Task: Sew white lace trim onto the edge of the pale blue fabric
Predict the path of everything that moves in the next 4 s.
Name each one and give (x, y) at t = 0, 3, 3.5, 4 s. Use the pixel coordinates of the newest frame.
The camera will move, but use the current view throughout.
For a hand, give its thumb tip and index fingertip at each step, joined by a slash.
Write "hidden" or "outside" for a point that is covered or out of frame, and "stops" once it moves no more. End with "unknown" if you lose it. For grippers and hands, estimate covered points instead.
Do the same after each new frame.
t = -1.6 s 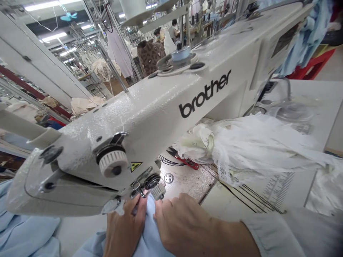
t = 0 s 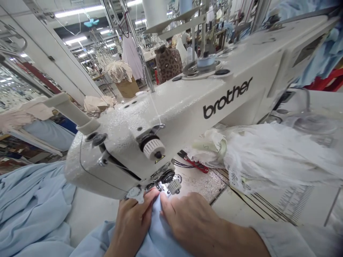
pale blue fabric piece: (156, 240) (186, 247) stops
white lace trim strip: hidden (264, 246) outside (175, 200)
right hand: (171, 209)/(161, 195) outside outside (216, 176)/(218, 185)

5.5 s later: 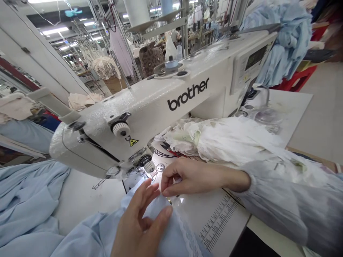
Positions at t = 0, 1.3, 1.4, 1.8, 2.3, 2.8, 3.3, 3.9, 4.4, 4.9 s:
pale blue fabric piece: (153, 232) (152, 216) (152, 215) (154, 213) (155, 211) (154, 212) (147, 209) (146, 210) stops
white lace trim strip: (176, 211) (149, 186) (151, 186) (153, 183) (152, 183) (149, 184) (143, 180) stops
right hand: (165, 197)/(164, 197) (163, 171)/(159, 173) (165, 172)/(159, 173) (164, 172)/(158, 172) (165, 166)/(162, 172) (164, 167)/(167, 175) (165, 174)/(165, 182) (165, 177)/(170, 183) (165, 177)/(173, 185) (161, 185)/(164, 189)

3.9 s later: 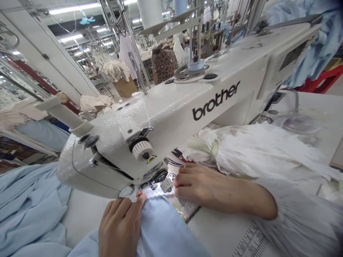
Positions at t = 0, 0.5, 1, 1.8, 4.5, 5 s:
pale blue fabric piece: (160, 231) (160, 231) (158, 232) (158, 231) (162, 242) (162, 242)
white lace trim strip: (154, 192) (153, 194) (154, 194) (151, 195) (169, 213) (172, 224)
left hand: (140, 201)/(145, 195) (141, 199)/(146, 197) (138, 198)/(141, 196) (133, 196)/(135, 197) unknown
right hand: (180, 191)/(185, 199) (180, 192)/(188, 201) (176, 201)/(178, 205) (174, 206)/(178, 212) (173, 235)/(173, 211) outside/(187, 231)

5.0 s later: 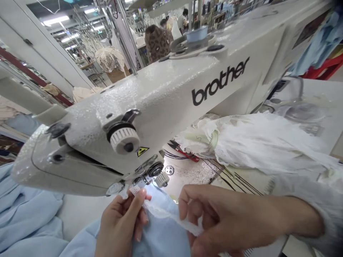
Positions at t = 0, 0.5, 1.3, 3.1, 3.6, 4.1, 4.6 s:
pale blue fabric piece: (156, 236) (156, 236) (156, 236) (158, 221) (154, 221) (153, 223) (156, 224)
white lace trim strip: (169, 216) (176, 226) (175, 212) (171, 212) (162, 210) (164, 212) (164, 213)
left hand: (151, 191)/(148, 200) (154, 187)/(149, 199) (154, 184)/(147, 197) unknown

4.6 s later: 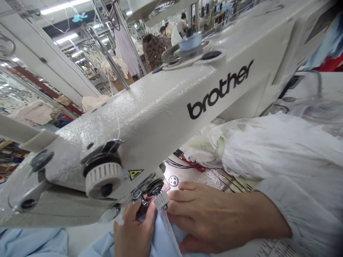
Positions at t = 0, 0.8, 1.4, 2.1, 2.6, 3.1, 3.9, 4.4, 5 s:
pale blue fabric piece: (161, 243) (164, 235) (163, 234) (164, 237) (163, 236) (162, 235) (165, 231) (167, 237) (165, 232)
right hand: (178, 255)/(179, 222) (182, 244)/(175, 226) (184, 244)/(175, 232) (184, 244)/(178, 235) (181, 232)/(180, 230) (179, 242)/(181, 229) (180, 228)/(176, 218) (177, 249)/(179, 226) (177, 235)/(176, 222)

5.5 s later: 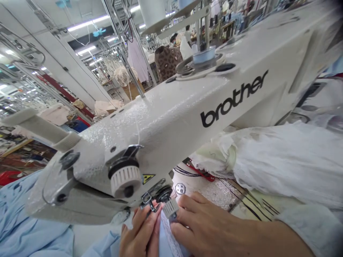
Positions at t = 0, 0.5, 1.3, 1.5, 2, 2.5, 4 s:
pale blue fabric piece: (165, 244) (165, 244) (172, 250) (172, 251) (174, 256) (173, 256) (167, 254)
white lace trim strip: (170, 238) (171, 238) (173, 243) (171, 242) (173, 247) (173, 246) (173, 242)
left hand: (152, 221)/(159, 208) (153, 219)/(160, 206) (157, 226)/(162, 219) (158, 225)/(161, 219) (157, 225)/(161, 219) (159, 223)/(163, 216) (152, 223)/(160, 206)
right hand: (182, 243)/(186, 240) (181, 247)/(185, 237) (191, 246)/(185, 239) (191, 248)/(185, 242) outside/(182, 241) outside/(183, 242) outside/(176, 231)

